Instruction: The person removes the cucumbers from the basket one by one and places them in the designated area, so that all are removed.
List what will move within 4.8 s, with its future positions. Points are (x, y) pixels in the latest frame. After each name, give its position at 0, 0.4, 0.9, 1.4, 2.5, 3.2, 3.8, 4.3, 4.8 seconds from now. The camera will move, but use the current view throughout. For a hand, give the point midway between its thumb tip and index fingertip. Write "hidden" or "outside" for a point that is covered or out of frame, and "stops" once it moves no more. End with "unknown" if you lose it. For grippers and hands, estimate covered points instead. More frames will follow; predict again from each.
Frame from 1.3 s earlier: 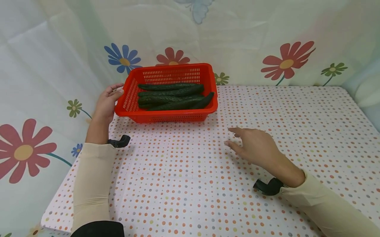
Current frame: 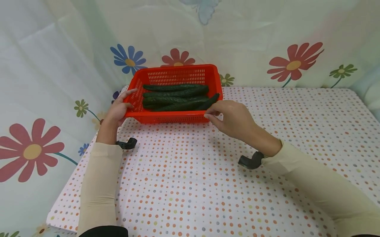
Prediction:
long straight dark green cucumber: (182, 105) (182, 105) (176, 106) (177, 106) (176, 106) (173, 103) (170, 95) (169, 91) (191, 87)
right hand: (215, 116) (195, 107) (189, 105) (190, 106) (190, 105) (187, 100) (188, 95) (194, 91) (222, 87)

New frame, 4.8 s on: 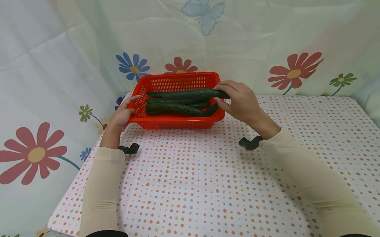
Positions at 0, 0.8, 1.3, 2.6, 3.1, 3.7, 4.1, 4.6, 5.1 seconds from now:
long straight dark green cucumber: (195, 94) (259, 85) (261, 93) (256, 98) stops
right hand: (224, 94) (275, 86) (276, 93) (273, 98) (273, 98) (277, 96) (276, 95) (264, 84) (228, 94)

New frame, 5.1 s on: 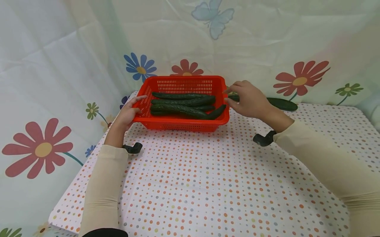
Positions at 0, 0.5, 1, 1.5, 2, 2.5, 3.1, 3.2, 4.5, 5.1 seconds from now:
dark green cucumber with a bent, tapered neck: (213, 115) (213, 115) (200, 117) (201, 117) (199, 117) (192, 115) (189, 107) (188, 106) (199, 100) (229, 95)
right hand: (234, 98) (210, 118) (206, 119) (209, 119) (205, 120) (200, 116) (201, 108) (201, 107) (217, 101) (249, 99)

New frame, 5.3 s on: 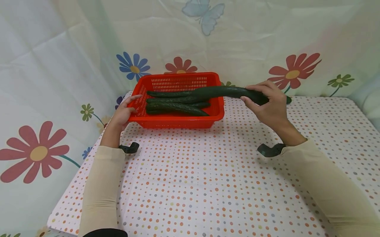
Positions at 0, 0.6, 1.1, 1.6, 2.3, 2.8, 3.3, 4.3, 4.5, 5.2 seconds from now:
dark green cucumber with a bent, tapered neck: (232, 92) (266, 89) (265, 90) (258, 96) (258, 99) (258, 103) (258, 104) (258, 107) (258, 106) (254, 108)
right hand: (253, 93) (277, 91) (277, 92) (270, 96) (273, 99) (273, 102) (274, 104) (273, 105) (272, 104) (254, 105)

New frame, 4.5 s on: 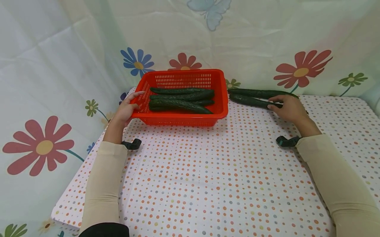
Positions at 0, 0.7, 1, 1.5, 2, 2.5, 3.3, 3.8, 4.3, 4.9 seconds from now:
bumpy, gently curved green cucumber: (182, 104) (182, 104) (182, 104) (182, 104) (182, 104) (180, 104) (179, 103) (178, 103) (178, 106) (162, 112)
right hand: (278, 103) (259, 103) (247, 107) (220, 113) (204, 109) (195, 106) (191, 104) (191, 105) (191, 106) (196, 115)

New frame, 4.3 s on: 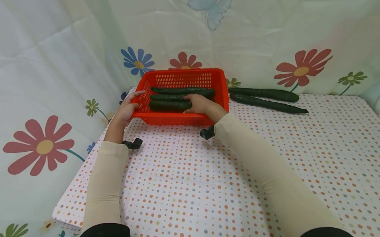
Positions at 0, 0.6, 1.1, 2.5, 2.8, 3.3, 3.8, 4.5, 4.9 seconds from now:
bumpy, gently curved green cucumber: (178, 105) (162, 111) (161, 111) (177, 110) (176, 110) (174, 107) (171, 102) (174, 96) (191, 107)
right hand: (192, 106) (196, 114) (196, 113) (192, 107) (189, 109) (189, 108) (188, 104) (197, 99) (216, 111)

